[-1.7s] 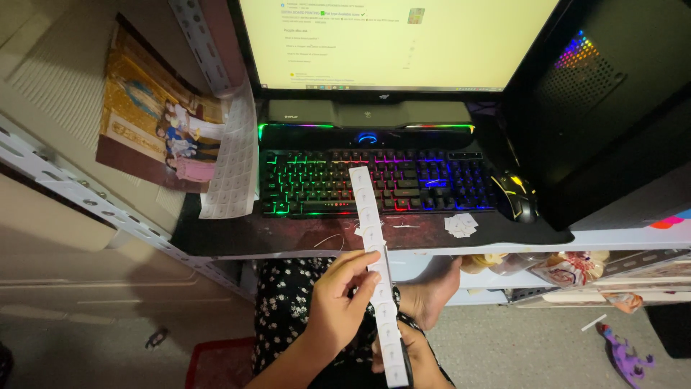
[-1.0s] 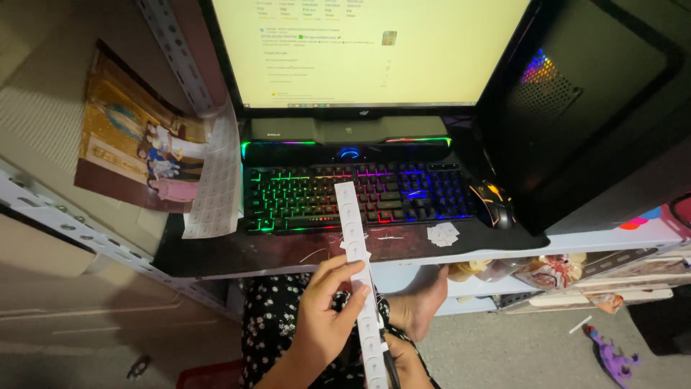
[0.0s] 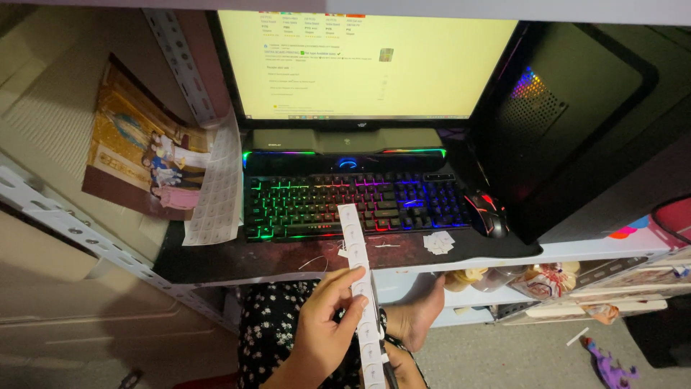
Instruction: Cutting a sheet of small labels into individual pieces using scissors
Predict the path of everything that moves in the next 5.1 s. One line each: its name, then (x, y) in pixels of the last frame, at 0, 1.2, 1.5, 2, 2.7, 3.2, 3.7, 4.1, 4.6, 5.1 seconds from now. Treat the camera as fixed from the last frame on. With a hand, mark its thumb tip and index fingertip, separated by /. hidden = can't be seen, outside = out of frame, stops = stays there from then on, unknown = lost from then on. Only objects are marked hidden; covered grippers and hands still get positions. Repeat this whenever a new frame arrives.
long white label strip: (364, 297) (368, 303) (367, 305) (367, 307) (368, 309) (370, 310) (372, 319) stops
left hand: (362, 299)/(362, 271) (365, 308)/(367, 277) (367, 308)/(366, 277) (363, 299)/(363, 272) (364, 303)/(365, 275) (365, 296)/(367, 280) (364, 297)/(368, 275) (364, 298)/(366, 275) (367, 303)/(372, 280) (367, 304)/(372, 281)
right hand: (360, 371)/(354, 355) (356, 369)/(364, 366) (361, 370)/(362, 365) (359, 365)/(357, 359) (359, 367)/(364, 365) (361, 371)/(360, 361) (362, 369)/(365, 368) (361, 368)/(365, 369) (361, 371)/(365, 358) (356, 366)/(366, 354)

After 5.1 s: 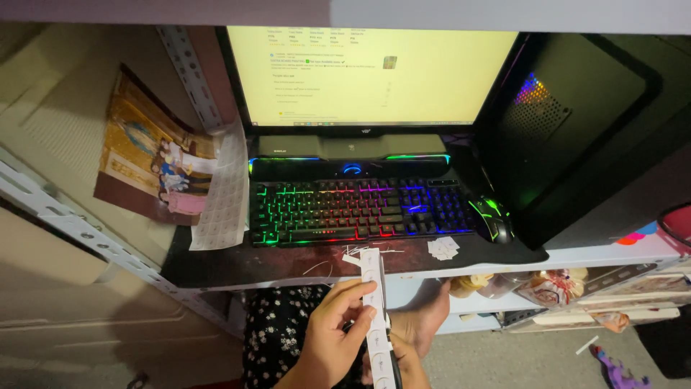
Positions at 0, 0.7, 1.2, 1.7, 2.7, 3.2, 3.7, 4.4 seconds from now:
black-handled scissors: (389, 327) (385, 322) (397, 269) (415, 249) (367, 321) (365, 326) (363, 327) (359, 325)
long white label strip: (377, 327) (370, 326) (328, 323) (334, 346) (285, 291) stops
left hand: (370, 309)/(374, 287) (364, 309)/(367, 286) (338, 294)/(347, 288) (316, 336)/(344, 298) (336, 279)/(335, 271) (337, 281)/(337, 272) stops
right hand: (359, 372)/(369, 360) (353, 361)/(363, 353) (373, 294)/(370, 315) (373, 281)/(380, 274) (358, 361)/(354, 356) (359, 364)/(352, 375) (363, 361)/(352, 376) (360, 357)/(350, 376)

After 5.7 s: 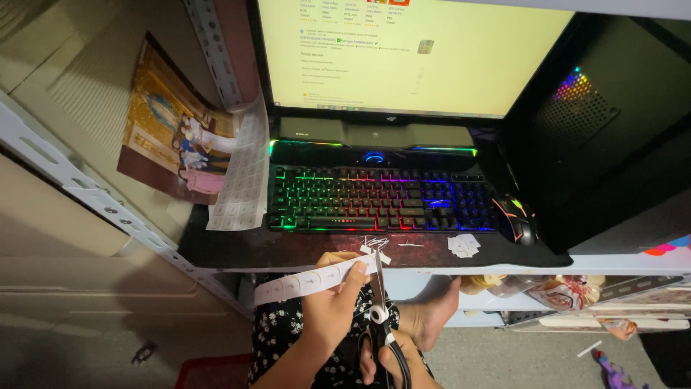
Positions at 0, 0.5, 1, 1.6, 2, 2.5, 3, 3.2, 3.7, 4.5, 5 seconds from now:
black-handled scissors: (379, 317) (389, 311) (444, 297) (465, 281) (451, 304) (471, 304) (439, 322) (440, 301) (437, 313) (450, 303) (451, 300)
long white label strip: (310, 282) (309, 268) (330, 285) (357, 264) (387, 299) (412, 302) (424, 261) (416, 251) (411, 262) (401, 262) (401, 263)
left hand: (360, 266)/(358, 261) (358, 268)/(354, 265) (388, 305)/(382, 303) (375, 260)/(352, 234) (385, 236)/(374, 213) (429, 307)/(437, 298) (424, 256)/(422, 265) (428, 241)/(425, 249) (439, 249)/(436, 256) stops
right hand: (387, 351)/(369, 366) (389, 343)/(367, 357) (403, 322)/(408, 309) (433, 299)/(438, 293) (432, 318)/(438, 313) (444, 312)/(450, 306) (465, 271)/(443, 274) (447, 321)/(425, 331) (439, 327)/(422, 344) (461, 325)/(440, 338) (463, 320)/(440, 336)

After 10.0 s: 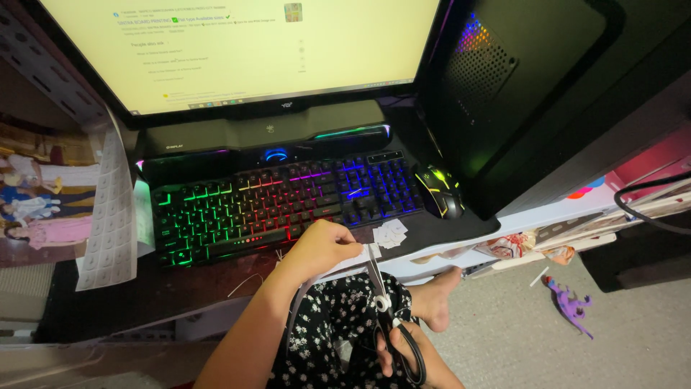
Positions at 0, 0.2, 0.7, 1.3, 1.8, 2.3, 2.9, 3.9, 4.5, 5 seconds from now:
black-handled scissors: (383, 304) (382, 305) (381, 304) (382, 305) (377, 323) (359, 352) outside (367, 370) stops
long white label strip: (313, 281) (313, 281) (312, 282) (314, 286) (313, 318) (303, 337) (307, 327) (328, 322) stops
left hand: (359, 250)/(354, 258) (358, 249)/(354, 258) (359, 250)/(355, 256) (353, 250)/(353, 256) (324, 293)/(326, 290) (303, 320)/(324, 310) (321, 338)/(345, 318) (335, 334)/(361, 308) stops
right hand: (394, 330)/(380, 349) (392, 330)/(379, 348) (389, 324)/(378, 345) (391, 327)/(377, 352) (366, 361)/(361, 366) outside outside outside outside outside

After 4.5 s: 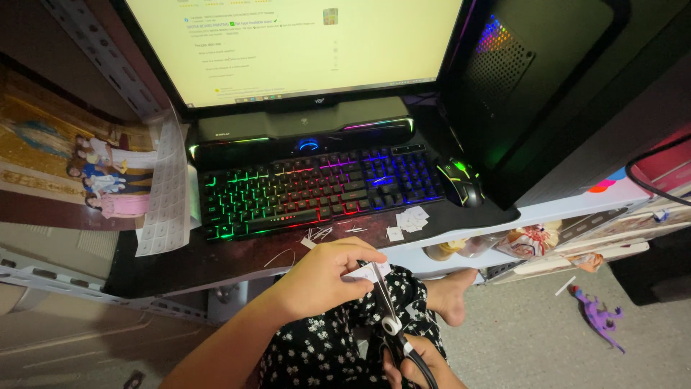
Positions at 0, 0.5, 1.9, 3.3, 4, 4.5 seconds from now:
black-handled scissors: (392, 325) (391, 325) (392, 325) (436, 281) (423, 292) (389, 323)
long white label strip: (357, 274) (358, 273) hidden (351, 346) (356, 298) (357, 274)
small white cut label: (384, 269) (384, 269) (401, 225) stops
left hand: (366, 284)/(387, 265) (366, 283)/(388, 263) (363, 239)/(379, 201) (390, 333)/(410, 258) (373, 287)/(386, 289) (358, 272)/(362, 271)
right hand: (404, 358)/(398, 374) (392, 356)/(399, 377) (396, 360)/(385, 354) (393, 312)/(404, 301) (403, 328)/(396, 334) (396, 353)/(386, 373)

